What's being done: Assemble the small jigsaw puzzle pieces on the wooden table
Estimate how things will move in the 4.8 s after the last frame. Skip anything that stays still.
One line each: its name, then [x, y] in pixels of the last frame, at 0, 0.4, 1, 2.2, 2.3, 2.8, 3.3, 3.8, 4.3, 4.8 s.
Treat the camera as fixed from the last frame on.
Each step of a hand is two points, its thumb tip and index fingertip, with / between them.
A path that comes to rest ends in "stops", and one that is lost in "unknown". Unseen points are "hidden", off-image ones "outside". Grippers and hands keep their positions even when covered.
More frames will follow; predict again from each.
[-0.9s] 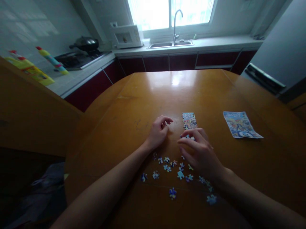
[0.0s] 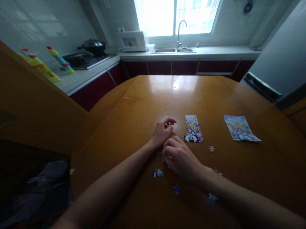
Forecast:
dark blue and white puzzle piece: [155, 173] [155, 174] [190, 132] [187, 133] [188, 133] [187, 132] [187, 136] stops
left hand: [170, 126]/[176, 123] [170, 127]/[175, 124] [190, 143]/[187, 133] [186, 136]/[188, 133] [186, 136]/[188, 131] [184, 134]/[186, 130] [183, 132]/[185, 127] [182, 133]/[184, 134] [181, 134]/[185, 135] [180, 135]/[188, 136]
right hand: [163, 155]/[163, 159] [154, 175]/[154, 175] [190, 130]/[190, 129] [188, 133]/[187, 133] [188, 134]/[188, 132] [189, 133]/[188, 128] [195, 128]/[194, 127] [187, 133]/[185, 134] [188, 134]/[185, 135] [199, 128]/[192, 128]

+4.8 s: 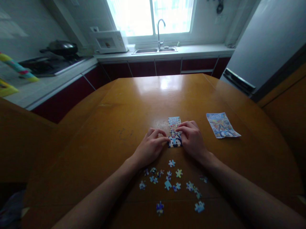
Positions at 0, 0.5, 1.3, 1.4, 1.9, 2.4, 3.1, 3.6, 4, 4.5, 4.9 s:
purple and cream puzzle piece: [160, 173] [160, 173] [160, 173] [160, 173] [160, 173] [160, 173] [159, 163] [170, 139] [169, 140] [169, 133] [167, 132]
left hand: [164, 142]/[171, 142] [163, 143]/[171, 140] [162, 140]/[167, 139] [161, 140]/[168, 139] [162, 141]/[170, 140] [156, 138]/[165, 135] [157, 136]/[163, 135] [171, 147]/[168, 140] [168, 142]/[167, 140] [164, 138]/[168, 134] [162, 138]/[167, 135]
right hand: [182, 132]/[174, 133] [185, 130]/[177, 132] [180, 134]/[174, 136] [179, 136]/[171, 138] [177, 139]/[169, 140] [173, 142]/[168, 142] [165, 163]/[161, 166] [171, 139]/[174, 139] [172, 139]/[171, 137] [174, 135]/[171, 136] [172, 135]/[169, 137]

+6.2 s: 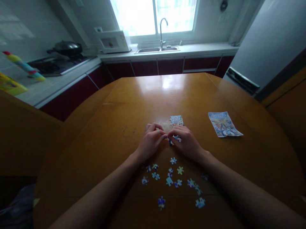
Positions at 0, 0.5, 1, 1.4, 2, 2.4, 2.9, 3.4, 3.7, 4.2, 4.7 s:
left hand: [166, 134]/[166, 136] [167, 139]/[172, 136] [167, 138]/[171, 136] [166, 137]/[170, 135] [165, 138]/[170, 134] [165, 139]/[171, 134] [160, 135]/[166, 127] [156, 132]/[161, 127] stops
right hand: [169, 136]/[168, 139] [177, 133]/[172, 134] [178, 135]/[171, 137] [179, 135]/[170, 136] [179, 135]/[172, 136] [178, 133]/[172, 134] [190, 123]/[182, 123] [201, 119]/[197, 117] stops

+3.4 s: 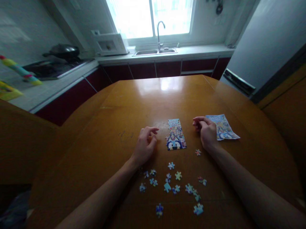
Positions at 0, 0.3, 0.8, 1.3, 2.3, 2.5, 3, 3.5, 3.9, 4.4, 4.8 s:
pink puzzle piece: [198, 152] [198, 152] [198, 152] [198, 152] [198, 152] [198, 152] [198, 152] [191, 150] [169, 134] stops
left hand: [154, 136]/[159, 131] [153, 135]/[157, 130] [152, 135]/[155, 131] [153, 136]/[157, 131] [146, 141]/[148, 139] [145, 147]/[148, 145] [146, 148]/[149, 148] [149, 148]/[154, 147] [160, 134]/[165, 133] [162, 139]/[167, 135] [161, 142]/[169, 136]
right hand: [198, 123]/[194, 120] [198, 122]/[195, 120] [199, 123]/[196, 121] [198, 123]/[195, 121] [203, 128]/[197, 128] [204, 129]/[197, 130] [200, 153]/[205, 155] [194, 152]/[195, 152] [171, 135]/[171, 136] [174, 130]/[171, 131] [174, 135]/[167, 137]

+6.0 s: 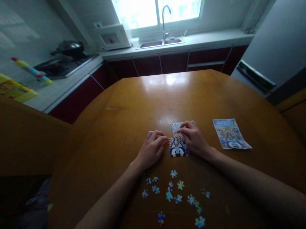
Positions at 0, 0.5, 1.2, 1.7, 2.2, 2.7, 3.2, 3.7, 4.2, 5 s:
left hand: [161, 145]/[169, 141] [163, 145]/[170, 142] [163, 145]/[170, 141] [163, 145]/[170, 141] [162, 146]/[172, 142] [161, 146]/[170, 140] [158, 142]/[165, 136] [155, 141]/[162, 136] stops
right hand: [183, 132]/[176, 134] [178, 137]/[173, 139] [178, 138]/[172, 140] [178, 137]/[173, 139] [177, 139]/[171, 141] [178, 136]/[173, 138] [184, 129]/[178, 131] [187, 127]/[181, 128] [188, 126]/[182, 128] [189, 128]/[183, 128]

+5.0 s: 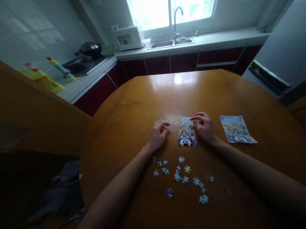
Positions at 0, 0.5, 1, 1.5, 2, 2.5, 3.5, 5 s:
dark multicolored puzzle piece: [154, 159] [154, 159] [154, 159] [155, 159] [180, 128] stops
left hand: [165, 129]/[170, 127] [164, 128]/[169, 124] [154, 162]/[151, 163] [153, 160]/[151, 162] [179, 130]/[178, 129] [174, 126]/[177, 125] [177, 128]/[177, 129] [176, 129]/[180, 131]
right hand: [197, 121]/[191, 121] [196, 121]/[191, 121] [195, 121]/[190, 121] [195, 121]/[190, 121] [195, 120]/[190, 120] [190, 125]/[184, 126] [186, 128]/[180, 130] [186, 129]/[181, 130]

